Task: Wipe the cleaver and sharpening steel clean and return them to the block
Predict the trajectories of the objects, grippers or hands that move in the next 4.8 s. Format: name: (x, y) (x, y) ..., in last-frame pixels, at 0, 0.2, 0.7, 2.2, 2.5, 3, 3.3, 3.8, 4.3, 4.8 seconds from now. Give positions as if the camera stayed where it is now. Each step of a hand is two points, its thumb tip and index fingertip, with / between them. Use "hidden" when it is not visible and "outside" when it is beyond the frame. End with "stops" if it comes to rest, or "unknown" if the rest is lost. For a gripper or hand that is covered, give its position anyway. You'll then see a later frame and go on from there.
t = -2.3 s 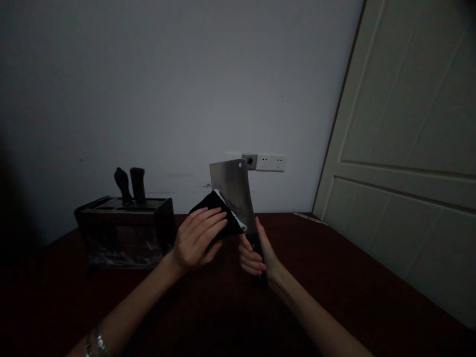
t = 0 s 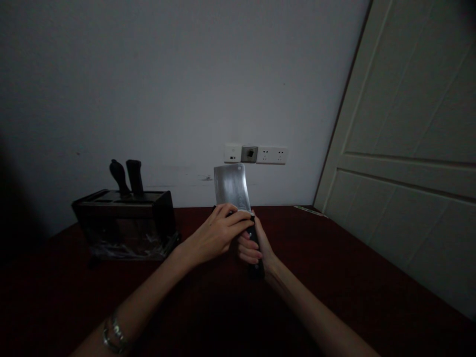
cleaver with black handle: (237, 201) (238, 203) (240, 212) (241, 196) (240, 194) (237, 193) (237, 192) (235, 193) (240, 207) (240, 209)
black cloth with white edge: (234, 216) (229, 214) (222, 201) (231, 207) (233, 208) (232, 208) (229, 206) (229, 208) (217, 200) (218, 236)
left hand: (234, 231)/(254, 224) (225, 229)/(248, 223) (224, 215)/(236, 209) (235, 228)/(247, 222) (238, 230)/(251, 223) (236, 232)/(249, 225) (233, 232)/(244, 225) (232, 232)/(243, 227) (211, 212)/(225, 206) (213, 239)/(224, 235)

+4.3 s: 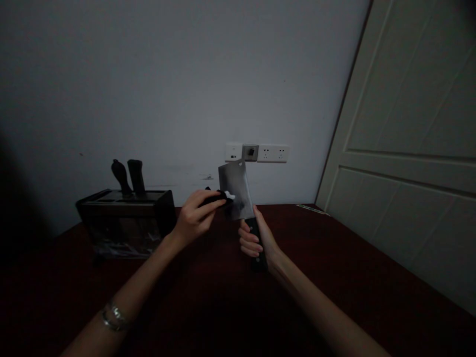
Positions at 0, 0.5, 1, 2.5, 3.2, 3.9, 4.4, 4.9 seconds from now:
cleaver with black handle: (241, 204) (241, 207) (243, 206) (246, 206) (238, 204) (250, 198) (249, 201) (248, 204)
black cloth with white edge: (218, 198) (219, 234) hidden (209, 250) (209, 250) (219, 259) (226, 259) (203, 206)
left hand: (212, 209)/(226, 203) (215, 237)/(225, 233) (248, 270)/(249, 269) (250, 247)/(253, 259) (249, 262)/(261, 264) (214, 247)/(217, 247) (215, 266)/(224, 257) (204, 209)/(203, 199)
right hand: (252, 206)/(250, 231) (254, 206)/(249, 228) (254, 206)/(248, 226) (255, 209)/(241, 218) (237, 216)/(228, 224) (239, 217)/(239, 220) (237, 219)/(239, 224) (237, 222)/(236, 226)

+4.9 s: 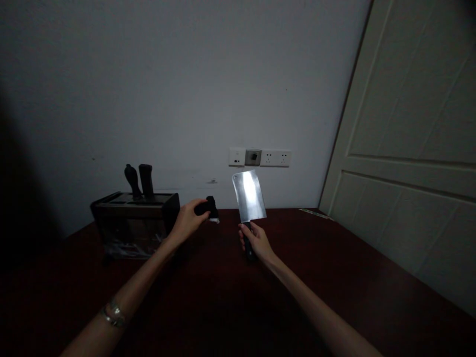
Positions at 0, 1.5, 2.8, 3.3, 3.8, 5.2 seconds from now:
black cloth with white edge: (208, 208) (243, 212) (241, 198) (244, 204) (242, 197) (252, 197)
left hand: (209, 211)/(208, 202) (232, 223)/(247, 225) (235, 205)/(239, 207) (241, 221)/(244, 219) (243, 220)/(243, 218) (250, 217)/(250, 215)

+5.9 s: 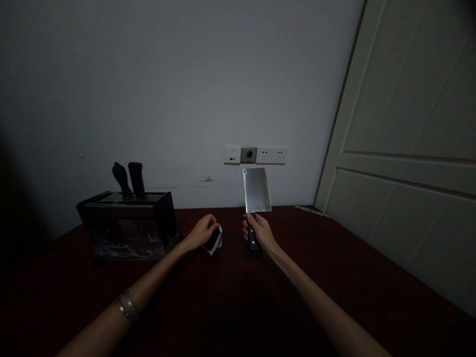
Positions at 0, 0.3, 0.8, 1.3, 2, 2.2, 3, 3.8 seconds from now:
cleaver with black handle: (257, 200) (252, 201) (256, 204) (248, 205) (230, 188) (224, 189) (199, 191) (137, 133)
black cloth with white edge: (213, 239) (212, 241) (212, 251) stops
left hand: (219, 223)/(216, 226) (230, 256)/(230, 247) (237, 247)/(250, 238) (246, 250)/(258, 243) (232, 166)/(232, 161) (225, 159)/(224, 154) (67, 87)/(117, 113) (9, 261)/(23, 265)
right hand: (247, 214)/(246, 218) (243, 216)/(243, 220) (243, 210)/(242, 218) (238, 210)/(236, 222) (242, 184)/(245, 175) (217, 182)/(223, 167) (197, 161)/(198, 162) (134, 80)/(132, 67)

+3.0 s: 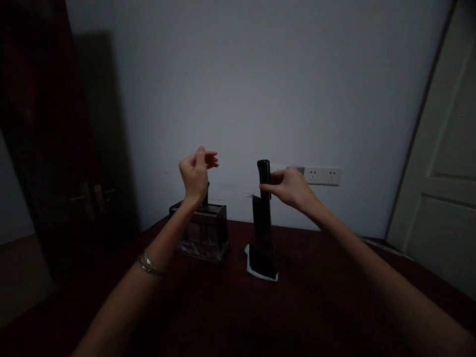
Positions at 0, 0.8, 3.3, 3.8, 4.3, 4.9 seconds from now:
cleaver with black handle: (263, 210) (227, 165) (209, 182) (209, 189) (209, 198) (211, 207)
left hand: (202, 147)/(216, 155) (135, 237)/(139, 242) (148, 242)/(146, 247) stops
right hand: (262, 186)/(261, 186) (226, 133)/(226, 126) (209, 157)/(208, 153) (209, 165)/(208, 160) (209, 180)/(209, 173) (209, 197)/(209, 190)

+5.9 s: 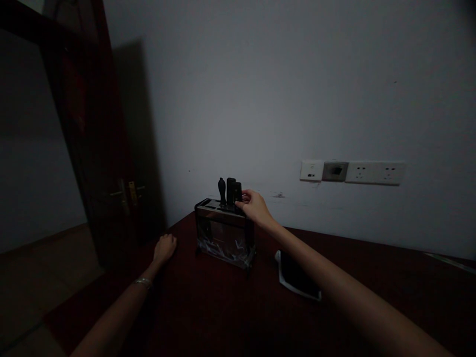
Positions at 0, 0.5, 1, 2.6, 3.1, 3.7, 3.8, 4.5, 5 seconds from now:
right hand: (236, 203)/(237, 195) (238, 203)/(234, 196) (239, 204)/(242, 194) (332, 282)/(333, 273) stops

